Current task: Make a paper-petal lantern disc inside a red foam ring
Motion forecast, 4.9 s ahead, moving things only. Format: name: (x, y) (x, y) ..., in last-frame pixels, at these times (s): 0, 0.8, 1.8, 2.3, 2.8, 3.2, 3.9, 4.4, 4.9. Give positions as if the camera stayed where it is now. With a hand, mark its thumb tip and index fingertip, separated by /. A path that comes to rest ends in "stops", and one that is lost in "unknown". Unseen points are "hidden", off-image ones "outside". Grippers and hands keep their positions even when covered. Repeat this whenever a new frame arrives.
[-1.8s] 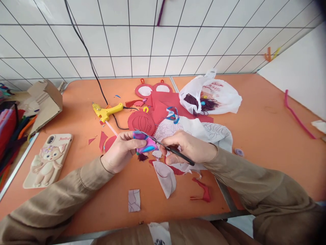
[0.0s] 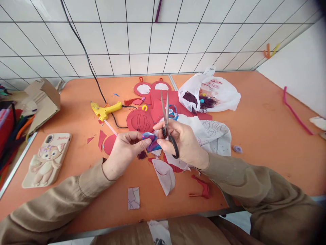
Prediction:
black-handled scissors: (167, 128) (168, 127) (178, 139) (173, 140) (170, 142) (168, 141) (164, 142) (174, 127) (165, 132)
purple and blue patterned disc: (151, 142) (152, 139) (141, 125) (141, 126) (142, 129) (144, 131) (144, 132) (149, 131) (155, 139)
left hand: (156, 140)/(150, 145) (154, 141)/(148, 141) (141, 125)/(133, 129) (143, 130)/(138, 132) (145, 131)/(140, 133) (149, 136)/(147, 138) (147, 134)/(142, 138) (143, 143)/(150, 142) (146, 161)/(155, 151)
right hand: (159, 141)/(156, 133) (159, 141)/(157, 133) (175, 153)/(190, 142) (167, 159)/(183, 144) (163, 157)/(178, 145) (162, 156)/(176, 146) (158, 156)/(175, 147) (162, 138)/(165, 136) (157, 149)/(153, 130)

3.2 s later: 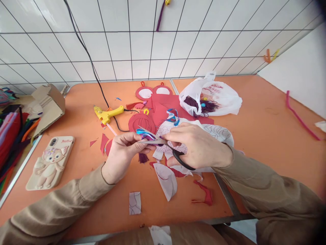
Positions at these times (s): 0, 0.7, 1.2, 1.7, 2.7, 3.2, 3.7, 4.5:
black-handled scissors: (169, 145) (166, 146) (175, 132) (167, 137) (173, 131) (163, 136) (161, 139) (162, 153)
purple and blue patterned disc: (146, 135) (146, 136) (151, 135) (156, 143) (153, 140) (151, 141) (150, 144) (125, 121)
left hand: (151, 140)/(149, 142) (149, 138)/(144, 142) (145, 147)/(152, 146) (148, 165)/(157, 155) (158, 144)/(153, 151) (159, 145)/(156, 150) (165, 155)/(156, 152) (140, 127)/(133, 119)
right hand: (164, 160)/(177, 150) (160, 160)/(176, 151) (163, 143)/(166, 140) (158, 153)/(155, 134) (159, 144)/(156, 125) (159, 152)/(150, 127) (160, 156)/(147, 132) (162, 167)/(145, 154)

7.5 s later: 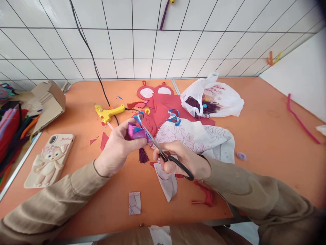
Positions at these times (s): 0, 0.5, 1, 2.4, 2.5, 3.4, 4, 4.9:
black-handled scissors: (163, 153) (162, 152) (162, 152) (163, 153) (162, 153) (167, 154) (158, 177) (163, 184)
purple and blue patterned disc: (137, 132) (139, 135) (139, 134) (142, 139) (141, 139) (136, 130) (129, 133) (148, 147)
left hand: (152, 141)/(145, 124) (155, 146)/(149, 125) (154, 142)/(149, 124) (154, 148)/(147, 117) (154, 148)/(147, 117) (148, 141)/(143, 109) (134, 149)/(148, 112) (153, 171)/(170, 113)
right hand: (160, 173)/(159, 163) (158, 169)/(160, 164) (158, 166)/(161, 164) (159, 166)/(163, 165) (159, 166)/(163, 165) (162, 179)/(158, 159) (170, 173)/(164, 173) (160, 158)/(162, 153)

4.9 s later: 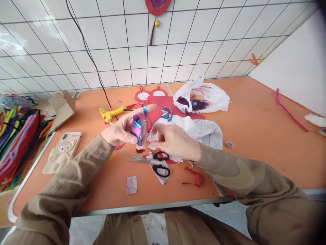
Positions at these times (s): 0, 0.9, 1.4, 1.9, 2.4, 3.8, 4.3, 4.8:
purple and blue patterned disc: (137, 129) (143, 129) (139, 122) (147, 130) (147, 143) (144, 147) (139, 137) (138, 139)
blue patterned scrap strips: (167, 114) (165, 116) (168, 132) (169, 143) stops
left hand: (139, 143)/(155, 106) (147, 136)/(151, 119) (146, 131)/(147, 104) (159, 140)/(149, 111) (148, 147)/(146, 133) (144, 146)/(145, 138) (139, 139)/(135, 135) (139, 139)/(135, 139)
right hand: (152, 145)/(153, 141) (168, 119)/(162, 116) (171, 126)/(162, 125) (152, 131)/(154, 131) (144, 139)/(154, 142) (146, 142)/(147, 145) (150, 137)/(151, 139) (152, 137)/(152, 138)

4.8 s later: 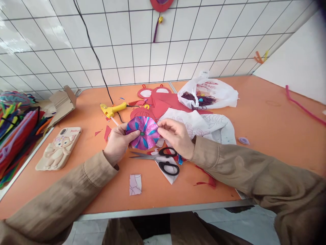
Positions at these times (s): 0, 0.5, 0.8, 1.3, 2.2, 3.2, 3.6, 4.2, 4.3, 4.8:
purple and blue patterned disc: (143, 132) (131, 102) (134, 112) (128, 93) (122, 109) (130, 120) (131, 119) (141, 109) (141, 109) (141, 112)
red foam lantern frame with tassel: (142, 114) (142, 114) (142, 114) (142, 114) (142, 114) (142, 114) (137, 109) (140, 105) (140, 105) (142, 109)
thin red foam ring: hidden hidden hidden (145, 117) (142, 118) (152, 108) (159, 107) hidden hidden hidden
left hand: (144, 132)/(138, 132) (131, 95)/(127, 98) (140, 109)/(135, 109) (126, 90)/(124, 92) (125, 107)/(124, 110) (134, 114)/(140, 99) (134, 113)/(137, 106) (143, 106)/(142, 106) stops
right hand: (158, 129)/(158, 131) (152, 110)/(152, 112) (148, 116)/(150, 115) (148, 108)/(150, 109) (147, 109)/(147, 110) (155, 99)/(156, 102) (161, 98)/(162, 98) (145, 104)/(150, 106) (146, 103)/(151, 106) (148, 105)/(151, 107)

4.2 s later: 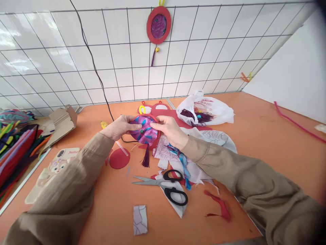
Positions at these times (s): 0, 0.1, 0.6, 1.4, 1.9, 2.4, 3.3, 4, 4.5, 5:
left hand: (146, 127)/(144, 126) (146, 128)/(143, 125) (147, 128)/(143, 128) (149, 128)/(144, 129) (148, 125)/(145, 128) (148, 130)/(145, 128) (149, 127)/(147, 129) (147, 127)/(145, 127) (142, 134)/(140, 131) (142, 129)/(138, 131)

